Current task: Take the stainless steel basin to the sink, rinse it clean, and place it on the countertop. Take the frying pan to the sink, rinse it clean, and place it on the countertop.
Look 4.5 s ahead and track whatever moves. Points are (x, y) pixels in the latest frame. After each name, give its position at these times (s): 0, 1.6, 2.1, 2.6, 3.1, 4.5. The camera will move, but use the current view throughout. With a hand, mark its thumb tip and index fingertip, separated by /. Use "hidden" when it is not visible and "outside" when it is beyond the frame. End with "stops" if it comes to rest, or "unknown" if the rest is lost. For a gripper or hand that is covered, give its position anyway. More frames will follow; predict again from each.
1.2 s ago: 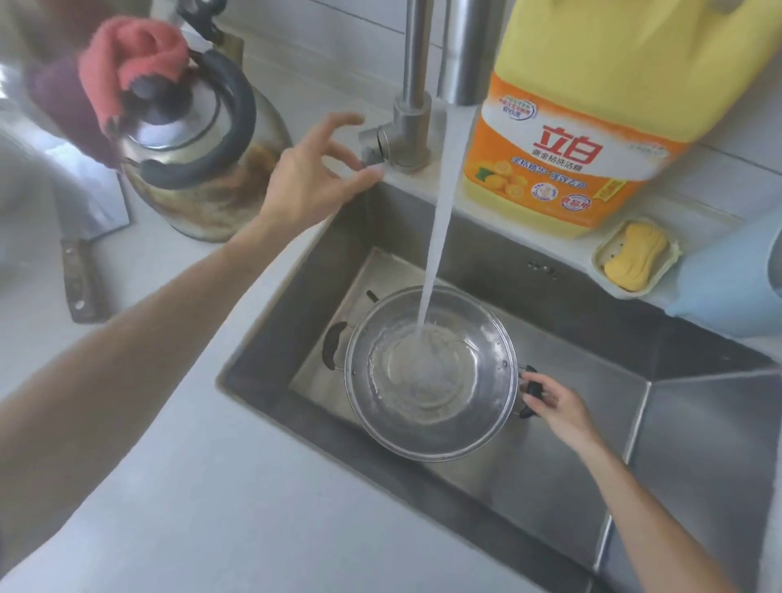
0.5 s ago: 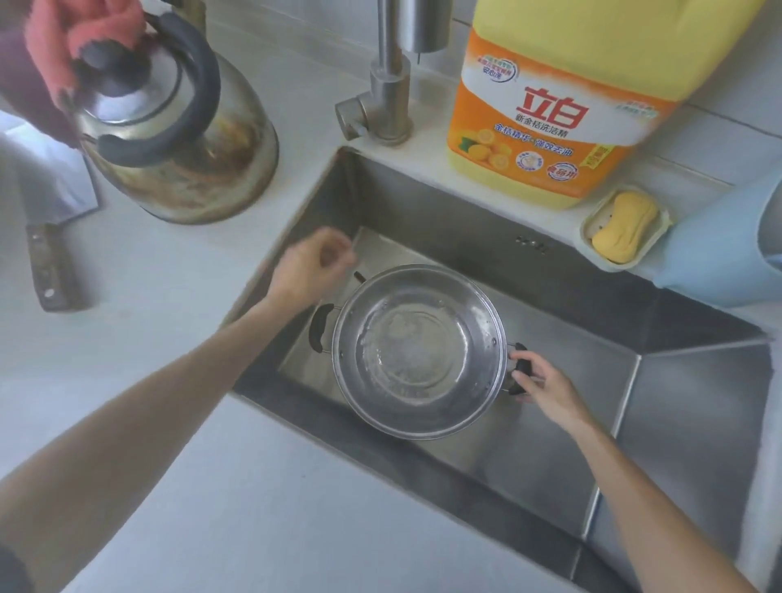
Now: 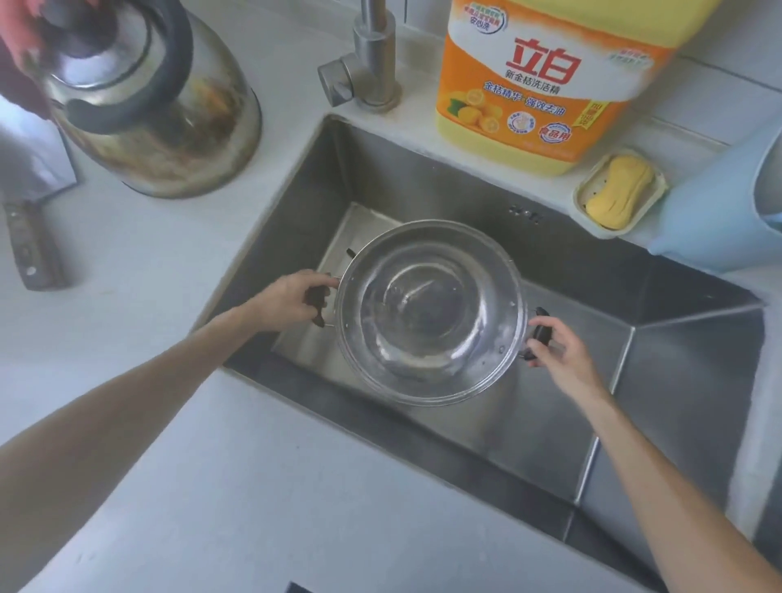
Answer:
stainless steel basin with black handles: (431, 313) outside hidden hidden hidden hidden
left hand: (311, 314)/(349, 294) (591, 481)/(641, 311) unknown
right hand: (531, 344)/(522, 329) outside unknown

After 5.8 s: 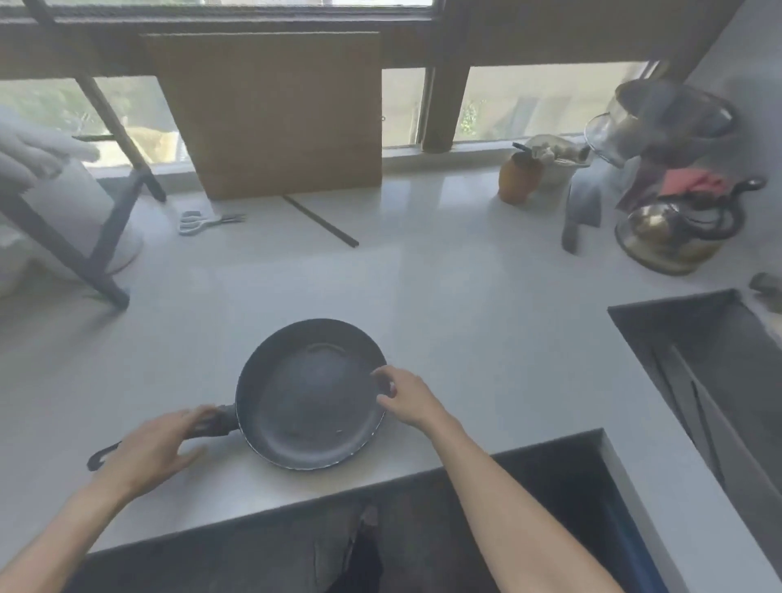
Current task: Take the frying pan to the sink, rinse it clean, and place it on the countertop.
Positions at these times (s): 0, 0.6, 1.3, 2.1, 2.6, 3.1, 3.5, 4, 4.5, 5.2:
black frying pan: (314, 394) (628, 379) (714, 462) (676, 462) (677, 462) (681, 459) (737, 470) (728, 397) (720, 395) (743, 385)
left hand: (204, 451)/(222, 410) (532, 343)/(579, 337) (677, 376)/(703, 380) (766, 313)/(765, 298) (776, 282)/(773, 283) (616, 373)/(620, 373) (686, 372)/(687, 369) (670, 311)/(677, 309) (678, 302)/(692, 300) (692, 297)/(710, 292)
right hand: (381, 397)/(371, 376) (763, 456)/(769, 427) (766, 527)/(778, 509) (719, 512)/(738, 488) (722, 515)/(737, 493) (738, 511)/(739, 492) outside outside outside outside

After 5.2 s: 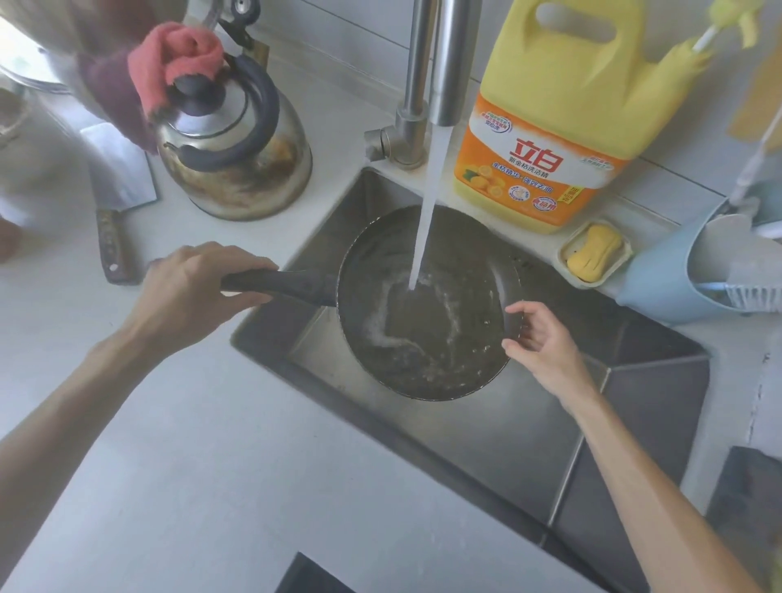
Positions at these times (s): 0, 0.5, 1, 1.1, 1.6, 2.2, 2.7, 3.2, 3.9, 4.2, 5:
black frying pan: (429, 302) (439, 324) (436, 306) (426, 305) (434, 333) (438, 289) (451, 262) (458, 278) (426, 291) (407, 294) (412, 269)
left hand: (267, 297)/(278, 275) (278, 338)/(285, 321) (264, 325)/(272, 301) (252, 322)/(261, 296) (262, 331)/(272, 306) (266, 320)/(275, 292) (284, 292)/(285, 273) (298, 291)/(305, 294) (267, 282)/(272, 257) (256, 280)/(261, 254) (261, 291)/(264, 271)
right hand: (507, 347)/(504, 316) (527, 340)/(514, 308) (524, 342)/(518, 307) (510, 345)/(507, 311) (527, 356)/(513, 323) (520, 329)/(545, 270) (532, 312)/(539, 267) (526, 312)/(548, 282) (524, 297)/(521, 285) (497, 333)/(498, 273) (489, 327)/(498, 233)

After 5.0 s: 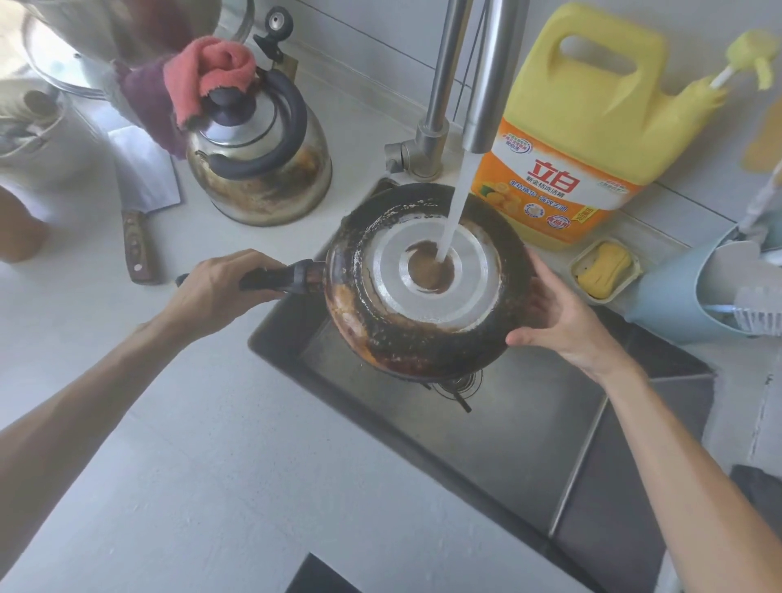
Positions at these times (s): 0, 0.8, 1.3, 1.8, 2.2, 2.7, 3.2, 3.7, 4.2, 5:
black frying pan: (430, 281) (445, 279) (430, 278) (441, 287) (428, 285) (444, 297) (437, 290) (449, 272) (439, 310) (438, 324)
left hand: (282, 296)/(288, 278) (295, 292)/(312, 270) (279, 270)/(277, 243) (286, 302)/(288, 274) (282, 294)/(274, 266) (288, 308)/(286, 277) (282, 287)/(278, 262) (292, 302)/(296, 287) (312, 342)/(307, 321) (306, 320)/(310, 297)
right hand: (503, 340)/(514, 250) (523, 331)/(529, 247) (494, 358)/(512, 259) (526, 332)/(528, 251) (496, 358)/(516, 260) (520, 355)/(528, 262) (513, 365)/(532, 275) (535, 292)/(528, 294) (517, 305)/(524, 275) (515, 350)/(513, 321)

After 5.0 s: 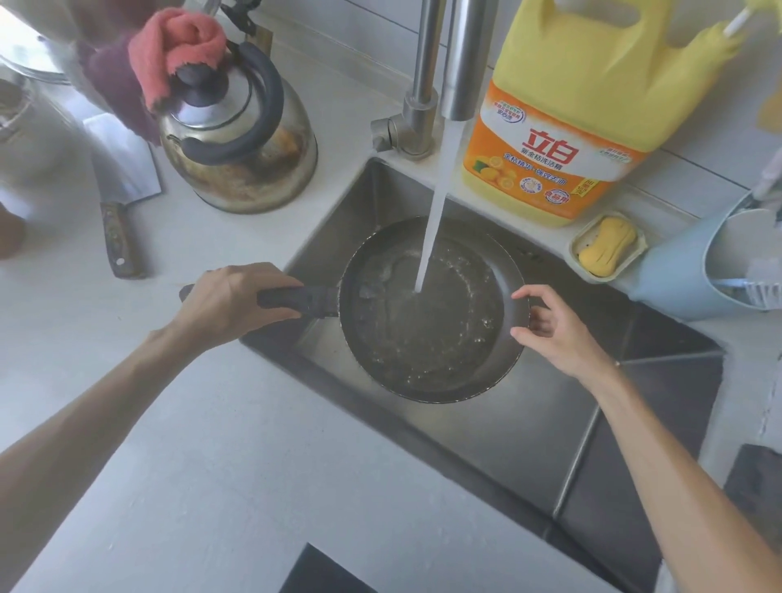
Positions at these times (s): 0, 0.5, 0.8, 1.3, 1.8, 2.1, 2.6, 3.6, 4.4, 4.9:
black frying pan: (433, 309) (498, 335) (486, 349) (464, 353) (464, 356) (463, 356) (463, 355) (691, 325) (762, 355) outside
left hand: (295, 310)/(298, 286) (381, 318)/(383, 296) (383, 325)/(386, 311) (370, 320)/(376, 304) (375, 152)/(379, 153) (401, 159)/(397, 132) (366, 346)/(366, 332) (373, 284)/(412, 244) (479, 300)/(487, 239) (781, 570)/(765, 429)
right hand: (514, 334)/(510, 304) (566, 371)/(563, 340) (545, 385)/(542, 357) (516, 390)/(514, 360) (515, 389)/(516, 360) (514, 389)/(515, 361) (516, 394)/(516, 362) (752, 440)/outside outside outside

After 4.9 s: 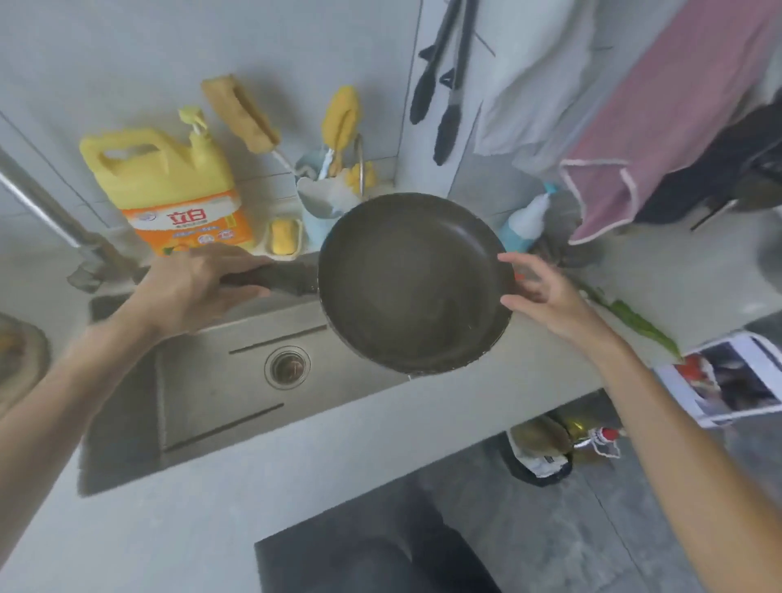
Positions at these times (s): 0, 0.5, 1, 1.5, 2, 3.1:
black frying pan: (415, 284) outside outside outside outside outside
left hand: (264, 292)/(272, 261) (748, 358)/(755, 336) outside outside outside outside
right hand: (500, 304)/(492, 263) outside outside outside outside outside

